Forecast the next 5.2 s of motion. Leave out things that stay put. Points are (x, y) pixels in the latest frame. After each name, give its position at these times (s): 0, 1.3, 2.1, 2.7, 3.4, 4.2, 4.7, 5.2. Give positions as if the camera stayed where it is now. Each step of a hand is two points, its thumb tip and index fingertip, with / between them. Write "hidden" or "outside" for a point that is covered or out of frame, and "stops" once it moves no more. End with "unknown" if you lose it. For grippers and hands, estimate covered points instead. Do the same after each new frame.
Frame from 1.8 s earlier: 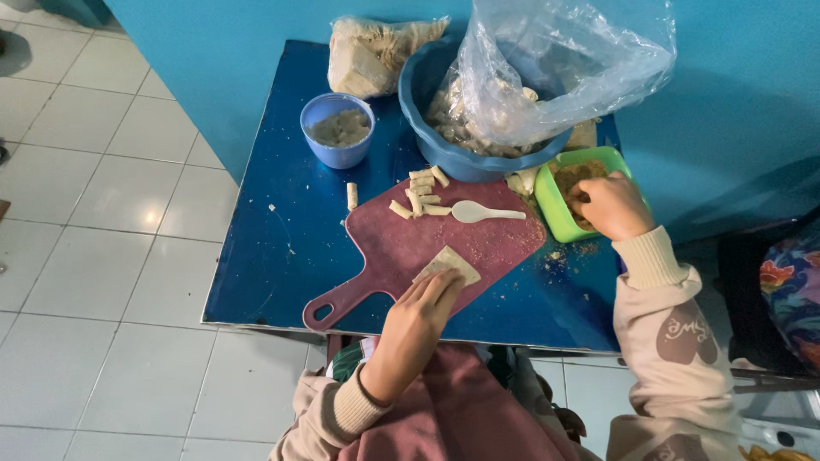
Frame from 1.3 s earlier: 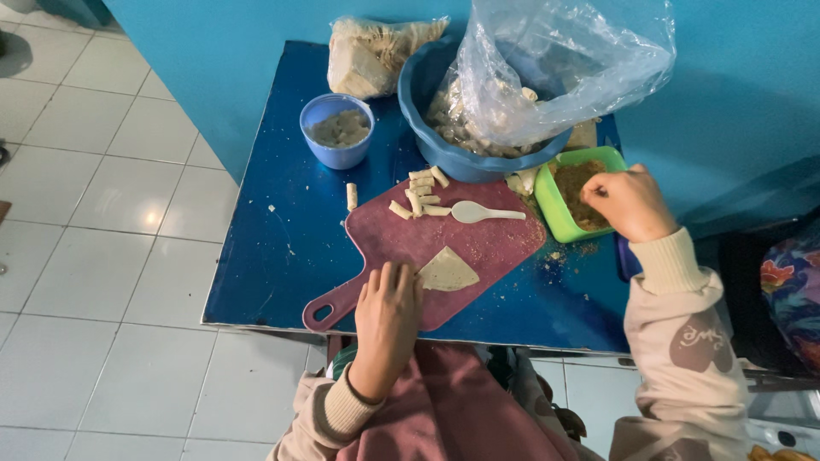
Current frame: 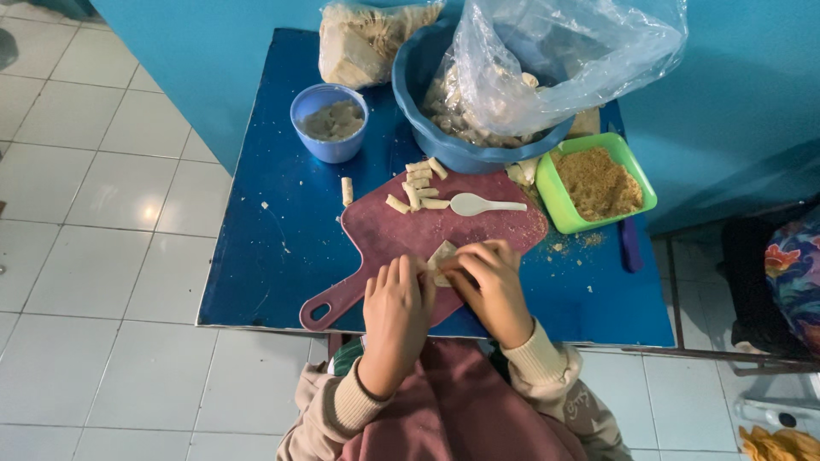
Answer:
thin pastry wrapper: (442, 262) (447, 263) (446, 264) (448, 257) (445, 258) (448, 251) (441, 241) (433, 232)
left hand: (428, 273)/(417, 274) (446, 281)/(443, 272) (437, 292)/(437, 279) (444, 263)/(438, 263) (441, 277)/(436, 268) (427, 274)/(437, 245) (431, 254)/(434, 221) (353, 182)/(343, 171)
right hand: (448, 277)/(446, 265) (464, 271)/(469, 260) (456, 285)/(450, 267) (456, 265)/(456, 258) (457, 280)/(453, 258) (461, 282)/(454, 259) (456, 257)/(444, 222) (434, 237)/(437, 219)

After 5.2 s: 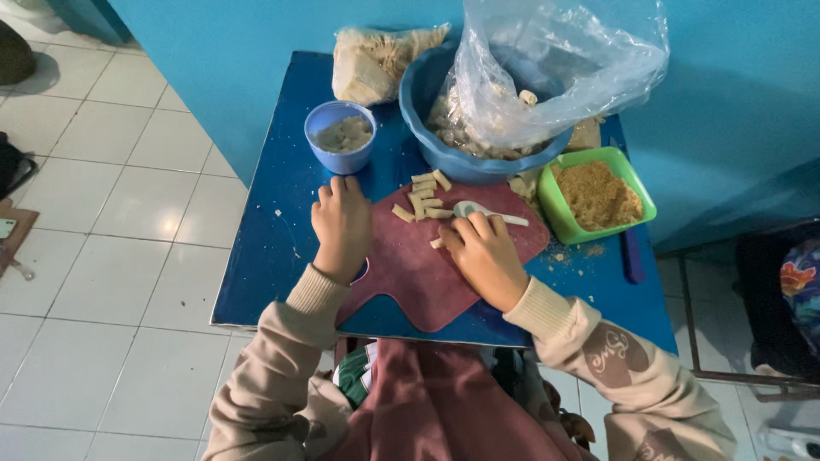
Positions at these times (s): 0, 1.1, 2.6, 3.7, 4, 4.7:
blue plastic cup of paste: (341, 136) (341, 136) (341, 136) (353, 126) (323, 181) (308, 188)
white plastic spoon: (484, 214) (484, 214) (484, 214) (476, 216) (474, 217) (467, 214)
bunch of small pastry rolls: (424, 196) (415, 208) (477, 99) hidden hidden hidden
left hand: (362, 194)/(352, 184) (413, 225)/(407, 174) (475, 116)/(475, 73) (387, 159)/(336, 74) (357, 227)/(307, 139) (419, 88)/(403, 15)
right hand: (439, 247)/(442, 230) (413, 222)/(382, 169) (488, 141)/(481, 66) (438, 222)/(441, 208) (490, 245)/(482, 228) (465, 261)/(458, 247)

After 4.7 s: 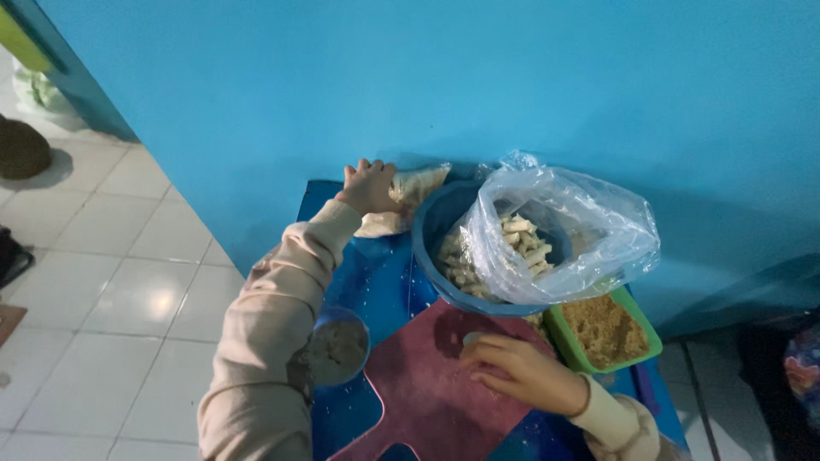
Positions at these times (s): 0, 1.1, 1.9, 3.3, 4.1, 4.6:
white plastic spoon: (477, 338) hidden (500, 348) stops
clear bag of pastry wrappers: (395, 201) (349, 240) (374, 255) (380, 269) stops
left hand: (424, 213)/(409, 150) (371, 193)/(382, 211) (435, 313)/(420, 290) (369, 304)/(370, 283) (369, 260)/(398, 229) (382, 282)/(383, 196)
right hand: (476, 383)/(468, 368) (355, 258)/(341, 254) (439, 337)/(433, 315) (403, 313)/(378, 270) (347, 289)/(349, 222) (332, 288)/(348, 213)

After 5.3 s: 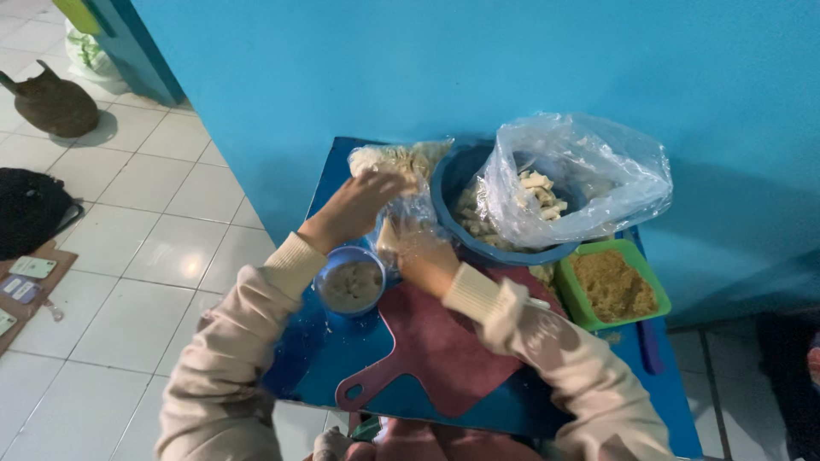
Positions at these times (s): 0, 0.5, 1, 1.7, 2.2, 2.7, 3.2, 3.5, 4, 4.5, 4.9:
stack of pastry wrappers: (389, 237) (456, 286) (464, 322) (455, 333) (437, 333) (414, 367) (417, 357) (414, 360) (405, 367) (415, 376) (415, 376)
small bunch of pastry wrappers: hidden hidden hidden hidden hidden hidden hidden hidden hidden (399, 274) (474, 298)
left hand: (389, 204)/(431, 168) (409, 279)/(437, 205) (415, 195)/(419, 195) (410, 220)/(419, 197) (405, 188)/(401, 167) (413, 312)/(425, 288) (402, 351)/(404, 339) (396, 334)/(390, 328) (389, 318)/(382, 312) (388, 289)/(385, 283) (466, 304)/(460, 301)
right hand: (387, 239)/(376, 184) (462, 305)/(458, 250) (474, 350)/(458, 292) (460, 355)/(445, 300) (438, 329)/(431, 301) (403, 330)/(406, 302) (443, 335)/(432, 313) (432, 340)/(426, 320) (432, 359)/(412, 335) (460, 337)/(433, 323) (516, 301)/(505, 276)

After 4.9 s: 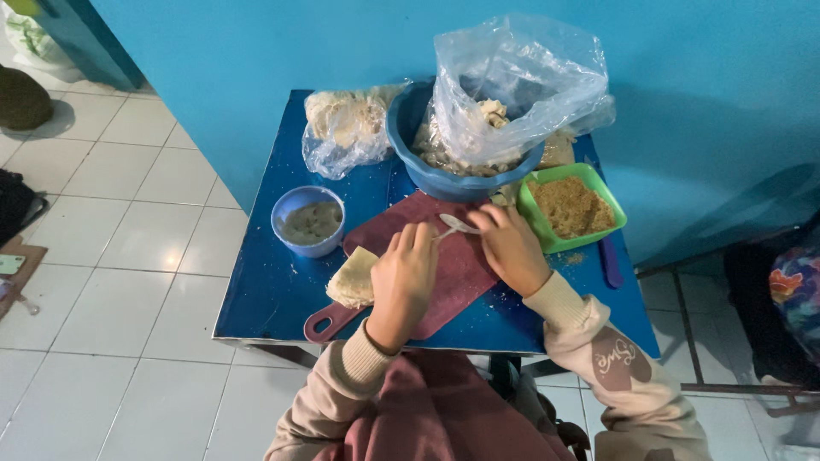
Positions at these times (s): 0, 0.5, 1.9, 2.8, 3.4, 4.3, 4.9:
small bunch of pastry wrappers: (442, 236) (386, 246) (412, 265) (503, 258) (517, 246) hidden hidden
triangular pastry wrapper: hidden hidden hidden hidden hidden (364, 267) (382, 260)
left hand: (435, 243)/(429, 240) (383, 287)/(390, 262) (369, 304)/(350, 272) (364, 302)/(350, 275) (360, 300)/(348, 272) (330, 286)/(332, 256) (366, 255)/(357, 239)
right hand: (487, 241)/(474, 217) (397, 253)/(388, 239) (412, 258)/(409, 237) (500, 247)/(505, 234) (524, 241)/(527, 229) (369, 264)/(362, 249) (388, 251)/(380, 235)

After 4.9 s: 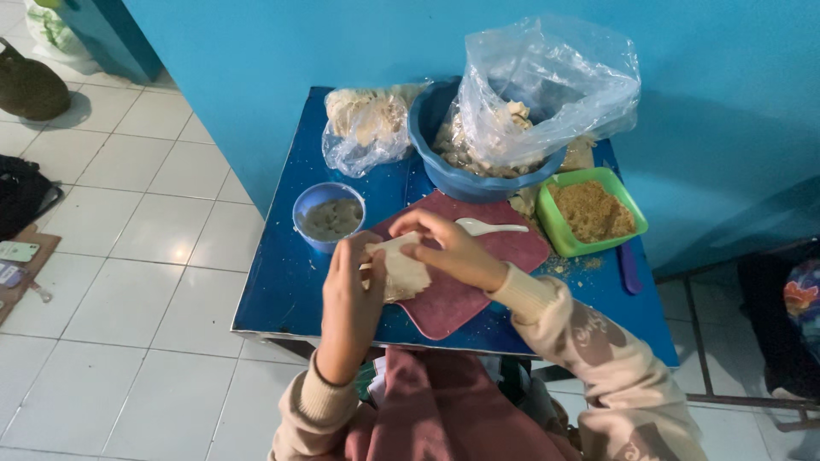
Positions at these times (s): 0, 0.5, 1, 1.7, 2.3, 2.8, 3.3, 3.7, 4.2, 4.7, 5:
blue plastic cup of paste: (329, 216) (329, 216) (327, 218) (334, 209) (427, 252) (437, 260) (441, 262) (437, 260) (423, 255) (425, 244) (426, 243)
white plastic spoon: (486, 228) (486, 228) (474, 228) (471, 217) (431, 247) (440, 255) (450, 264) (435, 284) (444, 264) (435, 282) (435, 288)
triangular pastry wrapper: (400, 259) (462, 268) (479, 261) stops
left hand: (383, 254)/(375, 237) (409, 271)/(409, 252) (360, 244)/(278, 196) (368, 234)/(278, 193) (435, 275)/(397, 225) (430, 286)/(419, 238) (437, 289)/(425, 245) (425, 290)/(420, 246) (413, 283)/(410, 246) (408, 272)/(428, 251) (412, 272)/(426, 251)
right hand: (404, 251)/(396, 234) (465, 259)/(465, 251) (492, 231)/(482, 217) (487, 235)/(492, 223) (467, 263)/(447, 234) (468, 274)/(434, 256) (471, 295)/(436, 269) (452, 317)/(427, 289) (473, 295)/(438, 263) (453, 295)/(429, 276) (458, 285)/(428, 284)

